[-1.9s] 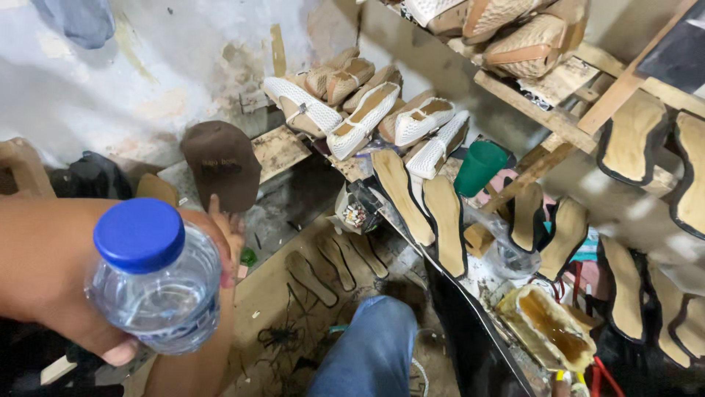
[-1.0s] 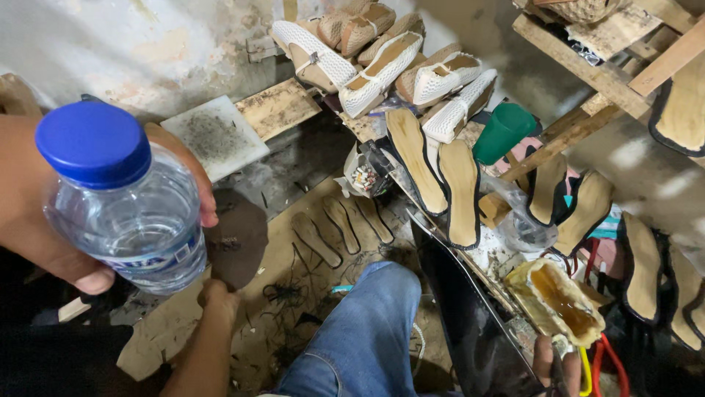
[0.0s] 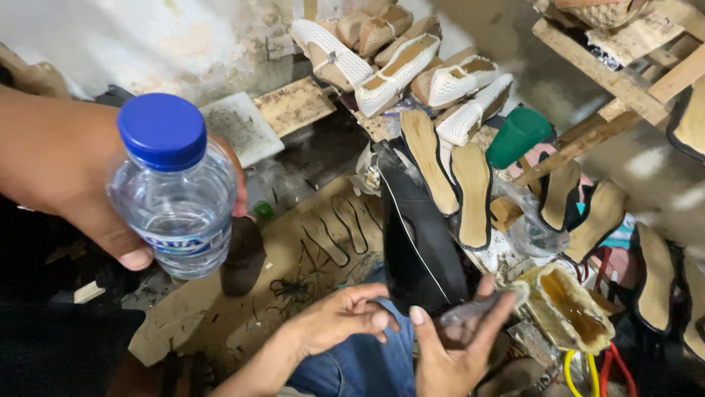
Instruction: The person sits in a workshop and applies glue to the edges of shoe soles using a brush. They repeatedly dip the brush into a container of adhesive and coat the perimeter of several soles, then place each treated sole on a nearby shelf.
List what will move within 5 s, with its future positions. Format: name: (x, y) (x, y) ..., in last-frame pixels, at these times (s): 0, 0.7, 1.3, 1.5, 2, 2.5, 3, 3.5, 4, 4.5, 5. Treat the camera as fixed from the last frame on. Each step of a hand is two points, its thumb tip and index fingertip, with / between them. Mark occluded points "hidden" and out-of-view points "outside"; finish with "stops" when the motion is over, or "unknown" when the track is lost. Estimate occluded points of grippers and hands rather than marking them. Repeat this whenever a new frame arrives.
black shoe upper: (420, 243) (199, 142) (197, 145) hidden hidden hidden hidden hidden hidden hidden hidden
black shoe upper: hidden outside outside outside outside outside (436, 353) (416, 345) (460, 334) (497, 376) (480, 362)
glue brush: (479, 308) (501, 390) outside outside outside outside outside (636, 310) (641, 395) outside outside
left hand: (360, 311)/(379, 296) (189, 165)/(199, 154) (234, 196)/(243, 191) (307, 200)/(311, 197) outside outside/(614, 389) (438, 343)/(442, 325) (419, 319)/(429, 300) (471, 327)/(482, 294) (482, 331)/(501, 301) (485, 318)/(505, 288)
right hand: (416, 315)/(508, 293) (492, 393)/(540, 374) outside/(558, 396) outside outside outside outside/(602, 386) (597, 315)/(604, 317) (608, 383)/(600, 381) outside/(592, 372) outside/(583, 387)

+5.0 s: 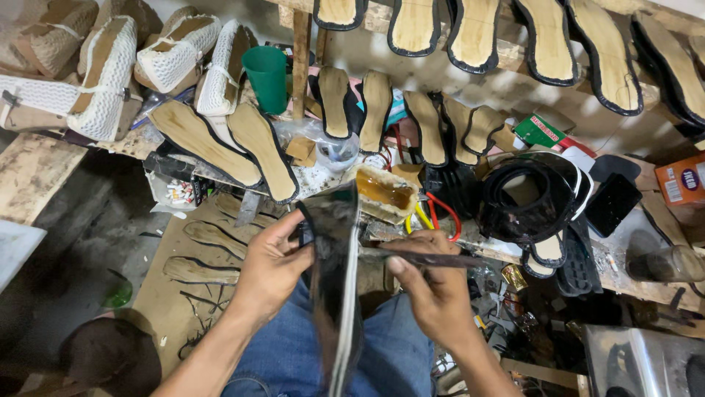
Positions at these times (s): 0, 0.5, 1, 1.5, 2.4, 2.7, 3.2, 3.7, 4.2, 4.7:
black shoe upper: (333, 287) (318, 298) (297, 285) (321, 284) (320, 282) (312, 286) (295, 279) (300, 274) (303, 264) (254, 244)
glue brush: (424, 258) (398, 268) (420, 189) (429, 210) (410, 248) (408, 240) (409, 253) (398, 179) (418, 226) (420, 266)
left hand: (319, 250)/(319, 215) (322, 246)/(319, 220) (310, 237)/(287, 196) (326, 250)/(316, 223) (330, 237)/(320, 232) (335, 253)/(329, 258) (317, 244)/(313, 247) (313, 255)/(312, 244) (324, 255)/(334, 243) (292, 229)/(292, 222)
right hand: (397, 264)/(394, 250) (383, 280)/(381, 263) (401, 199)/(405, 192) (412, 216)/(410, 219) (379, 263)/(401, 224) (391, 248)/(387, 235) (387, 261)/(381, 250) (388, 191)/(401, 194) (398, 235)/(388, 227) (401, 272)/(391, 263)

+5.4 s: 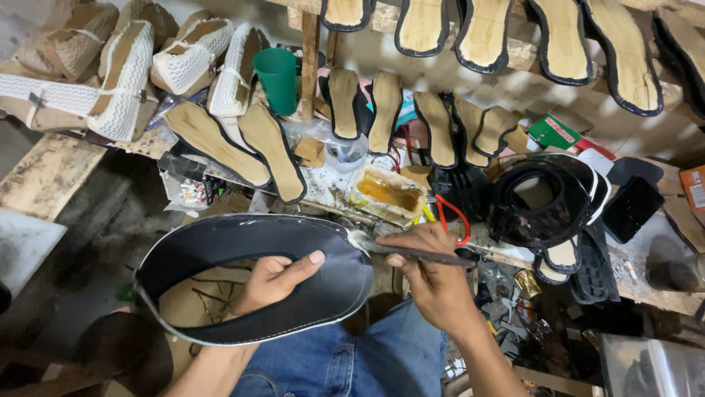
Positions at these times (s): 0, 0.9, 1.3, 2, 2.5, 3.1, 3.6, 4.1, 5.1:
black shoe upper: (256, 278) (265, 296) (283, 299) (287, 286) (316, 289) (312, 282) (293, 259) (300, 252) (286, 239)
glue brush: (410, 251) (435, 205) (423, 239) (394, 260) (419, 235) (423, 202) (440, 210) (408, 266) (372, 276)
left hand: (316, 260)/(318, 285) (310, 275)/(325, 261) (317, 266)/(329, 269) (319, 236)/(330, 244) (343, 264)/(342, 270) (324, 265)/(323, 276) (326, 250)/(300, 266) (322, 237)/(312, 250) (285, 215)/(267, 211)
right hand: (394, 256)/(385, 243) (412, 217)/(415, 224) (405, 247)/(401, 233) (384, 271)/(393, 241) (405, 239)/(398, 222) (407, 211)/(408, 203) (416, 218)/(413, 226) (386, 272)/(384, 258) (332, 319)/(400, 237)

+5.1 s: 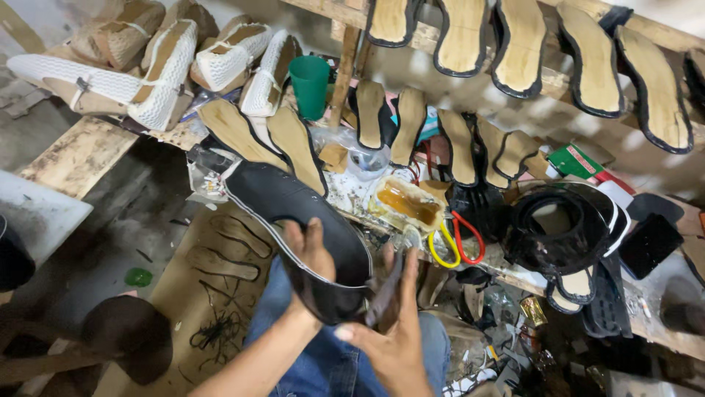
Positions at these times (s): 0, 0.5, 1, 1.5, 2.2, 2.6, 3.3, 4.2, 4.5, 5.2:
black shoe upper: (303, 240) (272, 201) (35, 185) (30, 207) hidden hidden hidden (88, 206) stops
black shoe upper: (556, 226) (556, 226) (556, 226) (556, 226) (556, 226) (567, 228) (462, 257) (264, 255) (300, 290) (372, 296)
glue brush: (388, 285) (396, 240) (430, 262) (460, 281) (611, 261) (620, 267) (568, 280) (450, 179) (492, 220) (446, 283)
left hand: (306, 216)/(287, 211) (275, 247)/(281, 223) (54, 216)/(61, 199) (58, 227)/(58, 223) (221, 236)/(217, 222) (473, 253)/(463, 234) (445, 270)/(456, 248) (298, 265)/(303, 249) (335, 265)/(330, 236) (355, 267)/(359, 232)
right hand: (345, 323)/(418, 249) (355, 280)/(424, 218) (434, 247)/(473, 210) (436, 293)/(477, 259) (548, 259)/(656, 259) (558, 273)/(665, 275) (509, 294)/(601, 268) (427, 198)/(435, 198) (468, 224)/(472, 233) (419, 276)/(417, 254)

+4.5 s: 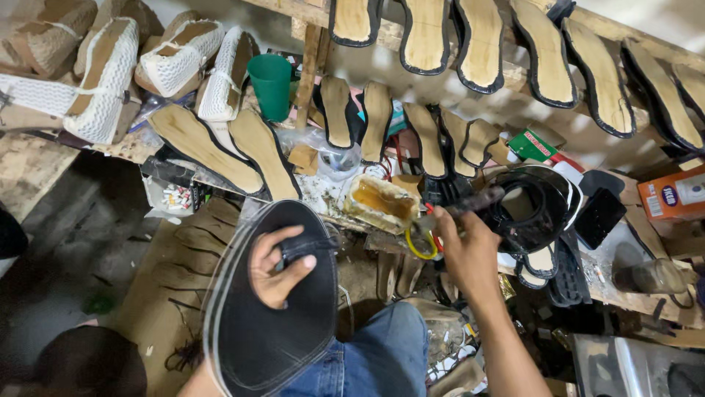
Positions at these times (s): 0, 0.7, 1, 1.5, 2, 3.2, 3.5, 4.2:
black shoe upper: (273, 298) (348, 295) (342, 291) (337, 287) (306, 310) (323, 298) (319, 303) (334, 297)
glue brush: (457, 210) (419, 278) (392, 289) (412, 273) (415, 260) (419, 259) (413, 259) (403, 261)
left hand: (307, 269)/(299, 239) (328, 270)/(329, 233) (322, 269)/(322, 231) (323, 276)/(323, 235) (322, 257)/(317, 229) (341, 252)/(337, 226) (338, 245)/(327, 215) (337, 261)/(334, 226)
right hand: (435, 215)/(439, 223) (392, 273)/(388, 251) (396, 295)/(389, 281) (395, 274)/(391, 252) (392, 275)/(398, 274) (397, 258)/(396, 238) (394, 269)/(391, 261) (396, 259)/(385, 240)

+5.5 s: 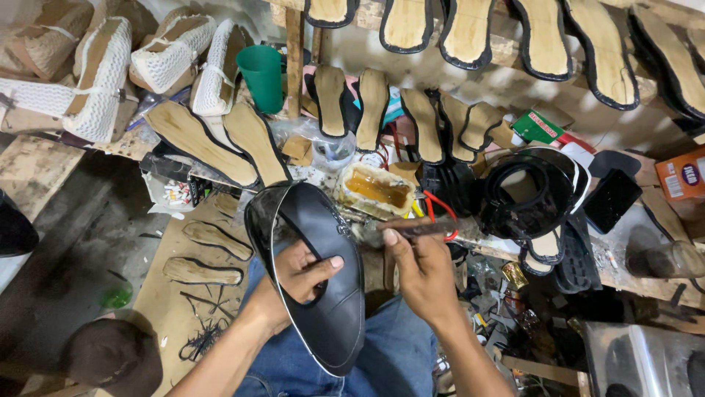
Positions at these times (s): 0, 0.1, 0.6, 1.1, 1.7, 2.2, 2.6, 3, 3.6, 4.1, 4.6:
black shoe upper: (306, 276) (305, 275) (296, 264) (286, 259) (294, 254) (266, 238) (265, 256) (244, 261) (262, 293) (270, 297) (272, 284)
glue brush: (408, 230) (401, 237) (394, 232) (402, 200) (406, 212) (413, 236) (412, 237) (404, 246) (422, 169) (402, 227) (393, 245)
left hand: (340, 264)/(340, 253) (337, 262)/(337, 250) (325, 254)/(324, 240) (326, 258)/(313, 236) (321, 248)/(330, 245) (301, 232)/(305, 227) (317, 256)/(319, 273) (297, 237)/(307, 251) (299, 252)/(308, 253) (311, 251)/(321, 251) (300, 236)/(317, 239)
right hand: (386, 236)/(382, 229) (385, 241)/(378, 232) (378, 243)/(383, 232) (387, 212)/(390, 194) (393, 216)/(383, 215) (400, 245)/(393, 244) (396, 243)/(392, 232) (388, 253)/(385, 246) (400, 184)/(412, 191) (392, 233)/(386, 215) (388, 250)/(390, 252)

